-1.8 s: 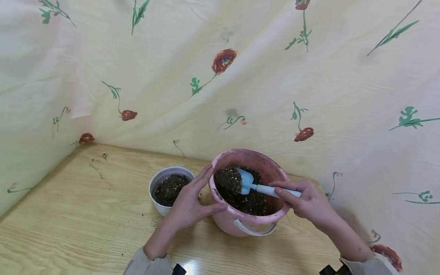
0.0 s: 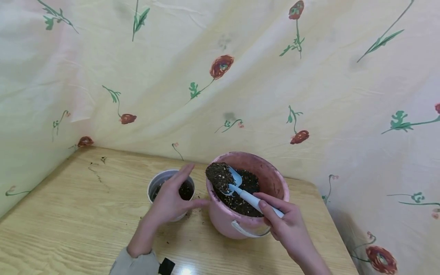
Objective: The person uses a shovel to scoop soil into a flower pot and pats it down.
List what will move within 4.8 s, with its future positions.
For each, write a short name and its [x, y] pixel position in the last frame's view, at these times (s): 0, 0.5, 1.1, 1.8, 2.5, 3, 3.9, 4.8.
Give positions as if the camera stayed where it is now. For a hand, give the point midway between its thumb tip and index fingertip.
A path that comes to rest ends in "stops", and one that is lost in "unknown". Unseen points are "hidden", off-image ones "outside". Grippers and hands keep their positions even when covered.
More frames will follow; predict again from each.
small light blue garden shovel: [239, 192] [213, 188] [183, 195] [177, 202] [179, 203] [178, 203] [176, 200] [184, 195]
left hand: [207, 182] [177, 183] [166, 189] [169, 189] [169, 189] [169, 189] [170, 188] [172, 187]
right hand: [263, 199] [236, 198] [204, 203] [195, 208] [200, 210] [198, 209] [198, 211] [204, 205]

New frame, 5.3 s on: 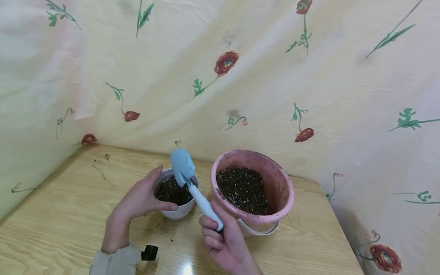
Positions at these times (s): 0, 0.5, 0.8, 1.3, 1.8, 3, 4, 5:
small light blue garden shovel: [193, 189] [214, 184] [233, 180] [261, 180] [261, 182] [256, 176] [251, 186] [251, 187]
left hand: [177, 186] [188, 181] [200, 177] [219, 178] [229, 184] unknown
right hand: [219, 206] [239, 204] [255, 197] [280, 191] [285, 193] [272, 180] [269, 189] [273, 185]

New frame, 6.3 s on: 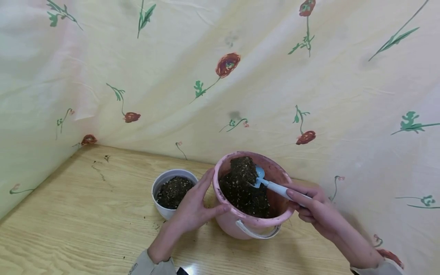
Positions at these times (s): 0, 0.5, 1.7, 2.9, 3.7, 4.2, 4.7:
small light blue garden shovel: [267, 183] [270, 186] [253, 192] [197, 196] [197, 198] [195, 193] [191, 195]
left hand: [229, 186] [229, 187] [207, 177] [179, 186] unknown
right hand: [292, 191] [295, 198] [276, 205] [217, 206] [210, 209] [208, 208] [206, 212]

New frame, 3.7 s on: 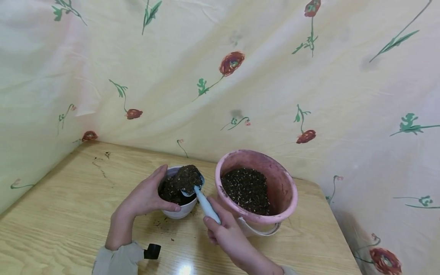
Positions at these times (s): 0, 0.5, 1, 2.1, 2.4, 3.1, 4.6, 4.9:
small light blue garden shovel: [199, 195] [198, 190] [194, 192] [198, 189] [208, 186] [269, 183] [267, 163] [269, 165]
right hand: [213, 206] [210, 206] [209, 209] [216, 209] [228, 207] [289, 202] [288, 162] [287, 167]

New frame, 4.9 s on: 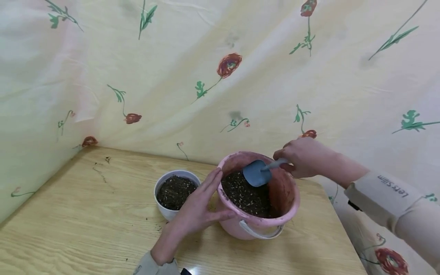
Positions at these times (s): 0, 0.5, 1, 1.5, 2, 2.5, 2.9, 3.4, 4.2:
small light blue garden shovel: [269, 167] [273, 166] [270, 161] [268, 167] [272, 191] [275, 196] [278, 203] [278, 207] [273, 210]
right hand: [288, 168] [291, 164] [287, 160] [288, 165] [290, 187] [294, 193] [298, 205] [295, 210] [292, 211]

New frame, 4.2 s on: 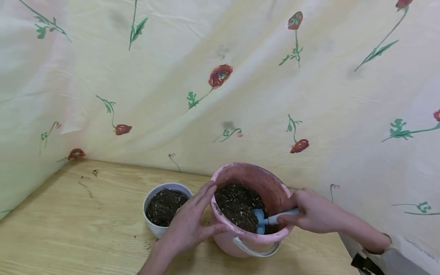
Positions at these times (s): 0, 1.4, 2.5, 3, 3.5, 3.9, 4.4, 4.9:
small light blue garden shovel: [267, 222] [271, 208] [267, 209] [253, 210] [238, 209] [222, 209] [192, 208] [181, 213]
left hand: [229, 205] [229, 205] [229, 204] [218, 198] [194, 190] [177, 195] [165, 201] [165, 201]
right hand: [286, 223] [292, 215] [287, 218] [273, 220] [258, 218] [241, 219] [210, 216] [194, 222]

